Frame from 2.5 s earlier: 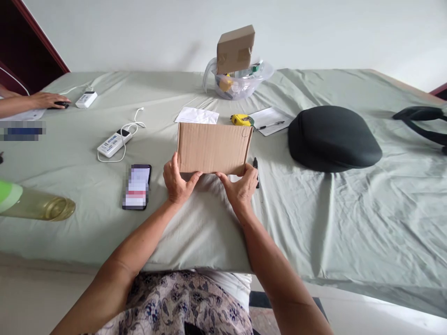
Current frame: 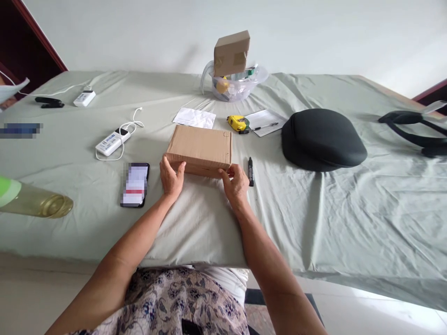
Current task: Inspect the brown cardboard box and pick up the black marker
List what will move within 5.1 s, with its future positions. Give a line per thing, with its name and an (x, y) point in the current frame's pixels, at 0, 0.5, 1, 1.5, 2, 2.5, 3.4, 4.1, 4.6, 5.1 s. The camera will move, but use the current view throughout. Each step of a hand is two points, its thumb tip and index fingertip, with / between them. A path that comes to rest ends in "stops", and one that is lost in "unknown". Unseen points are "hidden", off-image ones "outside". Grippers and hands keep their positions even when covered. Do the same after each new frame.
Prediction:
brown cardboard box with black scribbles: (199, 151) (197, 151) (194, 149) (199, 149) (206, 151) (205, 149) (207, 141) (204, 143) (199, 142) (199, 142)
left hand: (184, 161)/(166, 154) (178, 159)/(161, 151) (190, 164)/(172, 146) (206, 178)/(194, 157) (207, 179)/(199, 161) (197, 175)/(188, 156) (191, 168)/(183, 153) (190, 176)/(188, 170) (186, 175)/(188, 167) (185, 176)/(186, 168)
right hand: (221, 168)/(226, 172) (217, 170)/(223, 175) (203, 181)/(208, 184) (217, 176)/(223, 167) (221, 169)/(236, 154) (239, 162)/(233, 161) (204, 176)/(211, 168) (215, 178)/(215, 160) stops

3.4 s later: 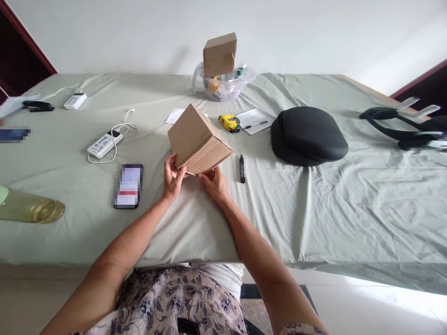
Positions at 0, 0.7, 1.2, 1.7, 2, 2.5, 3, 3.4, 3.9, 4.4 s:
left hand: (184, 167)/(175, 153) (184, 175)/(182, 170) (180, 174)/(181, 167) (179, 175)/(180, 168) (180, 174)/(180, 167) (180, 176)/(181, 174) stops
right hand: (197, 174)/(204, 166) (208, 177)/(207, 159) (207, 178)/(206, 158) (208, 177)/(205, 157) (207, 177)/(205, 156) (210, 177)/(206, 158) (214, 180)/(209, 164) (214, 180)/(209, 161) (213, 179)/(209, 162) (210, 178)/(208, 161)

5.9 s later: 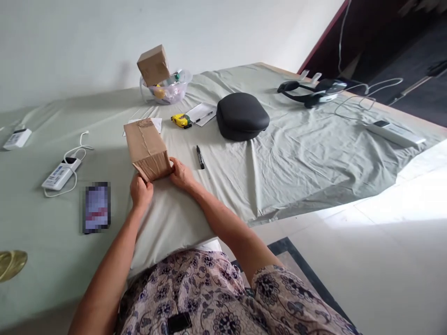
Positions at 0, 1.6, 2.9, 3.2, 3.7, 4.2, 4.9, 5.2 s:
brown cardboard box with black scribbles: (147, 150) (156, 162) (158, 163) (153, 163) (150, 156) (150, 155) (153, 161) (153, 162)
right hand: (173, 175)/(166, 160) (151, 194)/(151, 195) (178, 159)/(187, 146) (180, 157)/(181, 157) (179, 169)/(178, 168) (167, 167)/(178, 159) (161, 169)/(178, 152) (166, 164)/(178, 151)

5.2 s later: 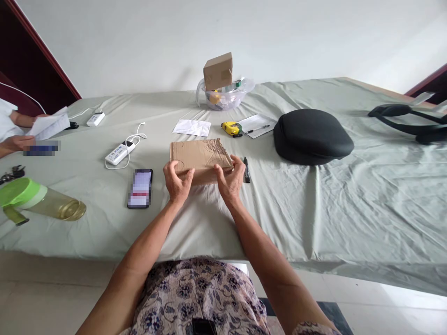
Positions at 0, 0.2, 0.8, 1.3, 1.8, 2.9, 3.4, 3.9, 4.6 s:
left hand: (193, 169)/(178, 163) (182, 167)/(169, 158) (187, 176)/(172, 162) (183, 179)/(176, 173) (184, 181)/(177, 175) (186, 175)/(172, 165) (190, 176)/(184, 164) (205, 185)/(195, 167) (191, 178)/(188, 166)
right hand: (213, 166)/(228, 157) (230, 162)/(231, 159) (206, 172)/(227, 156) (210, 179)/(220, 167) (210, 180)/(220, 170) (211, 176)/(227, 161) (217, 175)/(215, 170) (202, 179)/(200, 177) (222, 167)/(221, 164)

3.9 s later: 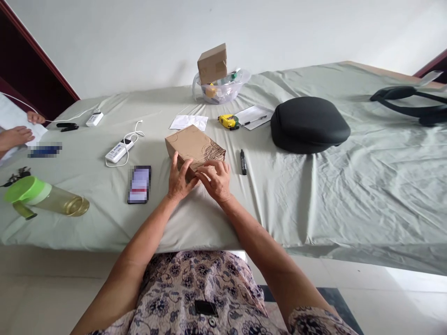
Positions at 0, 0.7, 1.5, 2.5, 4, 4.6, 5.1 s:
brown cardboard box with black scribbles: (196, 152) (196, 154) (186, 148) (192, 145) (195, 149) (199, 154) (198, 153)
left hand: (200, 177)/(191, 160) (187, 171)/(184, 160) (170, 161)/(166, 153) (176, 162)/(172, 159) (167, 161)/(166, 157) (161, 159)/(163, 157) (169, 160)/(171, 162)
right hand: (197, 171)/(196, 170) (216, 158)/(216, 156) (208, 164)/(209, 159) (191, 177)/(201, 157) (208, 170)/(210, 153) (233, 151)/(230, 155) (230, 153)/(225, 156)

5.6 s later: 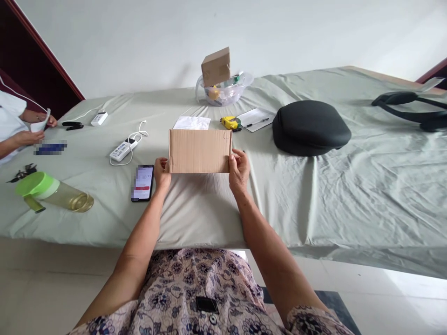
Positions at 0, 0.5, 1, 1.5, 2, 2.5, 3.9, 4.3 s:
left hand: (170, 158)/(168, 162) (179, 161)/(170, 154) (196, 168)/(176, 161) (183, 162)/(169, 158) (182, 165)/(170, 161) (183, 164)/(172, 159) (188, 166)/(173, 158) (184, 164)/(170, 155)
right hand: (232, 155)/(231, 152) (225, 157)/(229, 151) (202, 167)/(226, 150) (215, 162)/(220, 152) (221, 160)/(223, 156) (221, 160)/(223, 160) (226, 155)/(227, 145) (239, 165)/(237, 162)

